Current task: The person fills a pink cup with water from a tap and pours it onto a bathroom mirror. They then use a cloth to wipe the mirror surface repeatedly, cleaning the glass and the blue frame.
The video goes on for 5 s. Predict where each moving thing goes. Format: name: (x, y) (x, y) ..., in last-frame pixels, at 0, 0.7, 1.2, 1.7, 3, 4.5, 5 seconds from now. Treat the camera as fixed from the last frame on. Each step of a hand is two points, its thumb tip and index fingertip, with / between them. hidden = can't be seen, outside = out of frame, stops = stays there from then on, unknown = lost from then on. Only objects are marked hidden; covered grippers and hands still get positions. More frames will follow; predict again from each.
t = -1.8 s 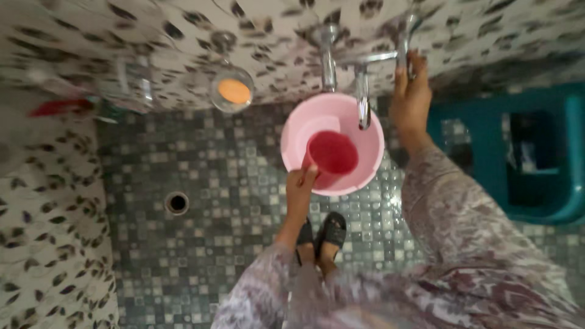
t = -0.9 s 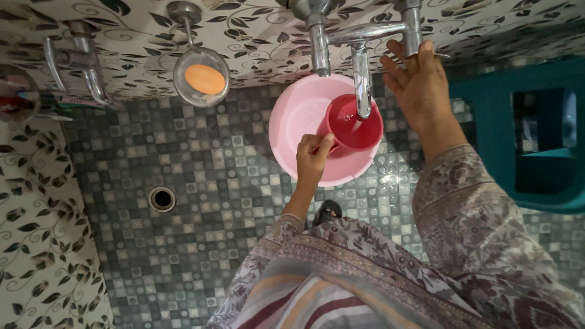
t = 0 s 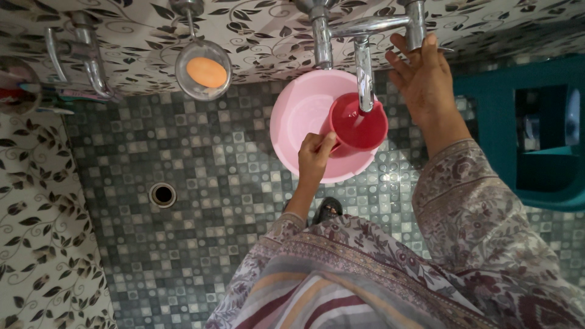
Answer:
pink plastic cup: (357, 122) (353, 120) (347, 123) (310, 152) outside outside outside
chrome tap handle: (423, 49) (420, 41) (404, 37) (403, 23) hidden hidden hidden
left hand: (332, 134)/(329, 146) (329, 132)/(327, 145) (323, 136)/(322, 148) (283, 172)/(287, 181) outside outside outside
right hand: (435, 38)/(415, 32) (433, 31)/(411, 26) (394, 34)/(414, 4) (361, 130)/(352, 123) outside outside unknown

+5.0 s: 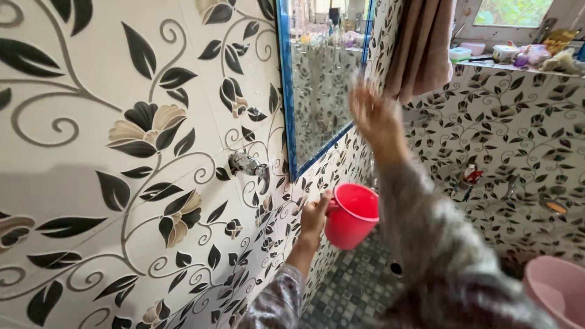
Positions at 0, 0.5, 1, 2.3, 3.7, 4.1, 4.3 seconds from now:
pink plastic cup: (351, 216) (344, 206) (340, 217) (337, 221) (451, 259) (576, 284) outside
left hand: (328, 192)/(335, 205) (327, 190)/(328, 204) (317, 201)/(323, 216) (316, 206)/(321, 221) (403, 248)/(405, 265) (531, 287)/(507, 289) (571, 287)/(550, 288)
right hand: (375, 111)/(367, 105) (355, 192)/(345, 193) (354, 116)/(341, 109) (354, 182)/(348, 179) (459, 277)/(452, 270) (584, 312)/(584, 299) outside

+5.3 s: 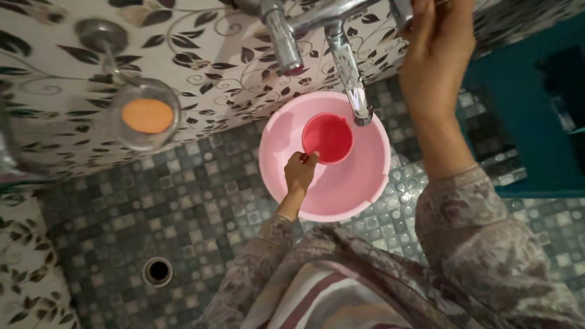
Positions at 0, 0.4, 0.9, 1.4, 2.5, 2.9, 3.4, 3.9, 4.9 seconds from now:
pink plastic cup: (327, 138) (333, 122) (332, 126) (388, 92) hidden hidden hidden hidden hidden
chrome tap handle: (413, 18) outside outside outside hidden hidden hidden hidden hidden
left hand: (316, 154)/(309, 160) (323, 136)/(316, 141) (327, 139)/(320, 141) (300, 91)/(295, 88) unknown
right hand: (421, 2)/outside (390, 73)/(389, 62) (390, 90)/(384, 83) (420, 26)/(401, 18) unknown

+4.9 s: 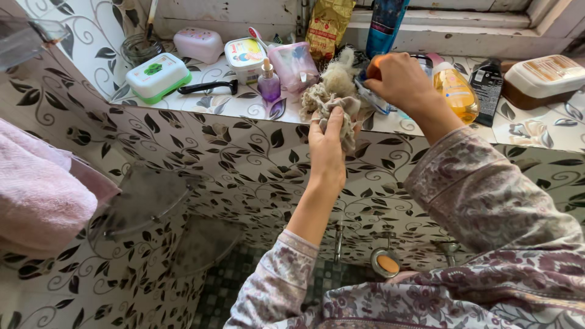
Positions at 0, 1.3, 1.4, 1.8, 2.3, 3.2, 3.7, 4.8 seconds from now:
crumpled beige cloth: (335, 113) (314, 129) (305, 147) (234, 250) outside outside hidden hidden
left hand: (336, 109)/(335, 103) (293, 130)/(309, 110) (286, 148)/(302, 126) (221, 237)/(238, 209) outside outside unknown
right hand: (366, 83)/(371, 75) (323, 164)/(321, 152) (316, 184)/(317, 171) (252, 275)/(254, 258) outside outside unknown

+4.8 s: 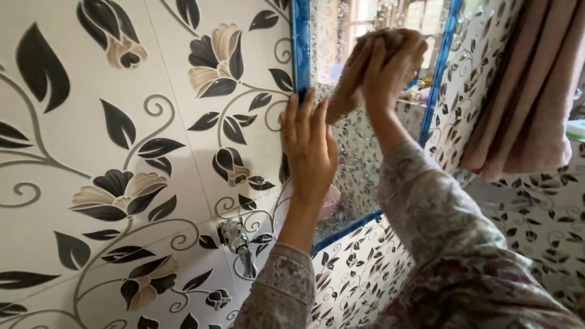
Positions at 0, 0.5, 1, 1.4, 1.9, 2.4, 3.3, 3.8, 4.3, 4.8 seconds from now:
crumpled beige cloth: (391, 42) (387, 32) (357, 26) (346, 8) outside outside outside outside (331, 68) (337, 99)
left hand: (326, 129)/(322, 98) (319, 130)/(320, 92) (322, 127)/(319, 91) (318, 130)/(319, 93) (323, 127)/(320, 90) (320, 127)/(319, 92) (310, 125)/(308, 88) (312, 124)/(309, 87) (316, 123)/(316, 87) (320, 124)/(314, 82)
right hand: (384, 42)/(404, 34) (378, 54)/(377, 34) (361, 59)/(355, 26) (348, 38)/(346, 3) (334, 9)/outside outside outside outside (325, 82)/(315, 53) (315, 124)/(311, 97)

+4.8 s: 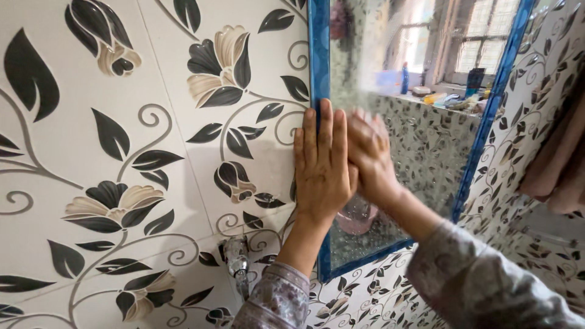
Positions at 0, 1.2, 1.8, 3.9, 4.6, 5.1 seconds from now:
crumpled beige cloth: (364, 126) (414, 113) (423, 56) hidden (336, 41) hidden
left hand: (343, 154)/(336, 111) (349, 156)/(339, 112) (341, 147)/(339, 113) (326, 132)/(327, 87) (323, 127)/(325, 82) (326, 126)/(326, 82)
right hand: (339, 152)/(334, 124) (392, 120)/(385, 109) (420, 73)/(423, 38) (342, 8)/outside (343, 48)/(333, 22) (377, 6)/outside

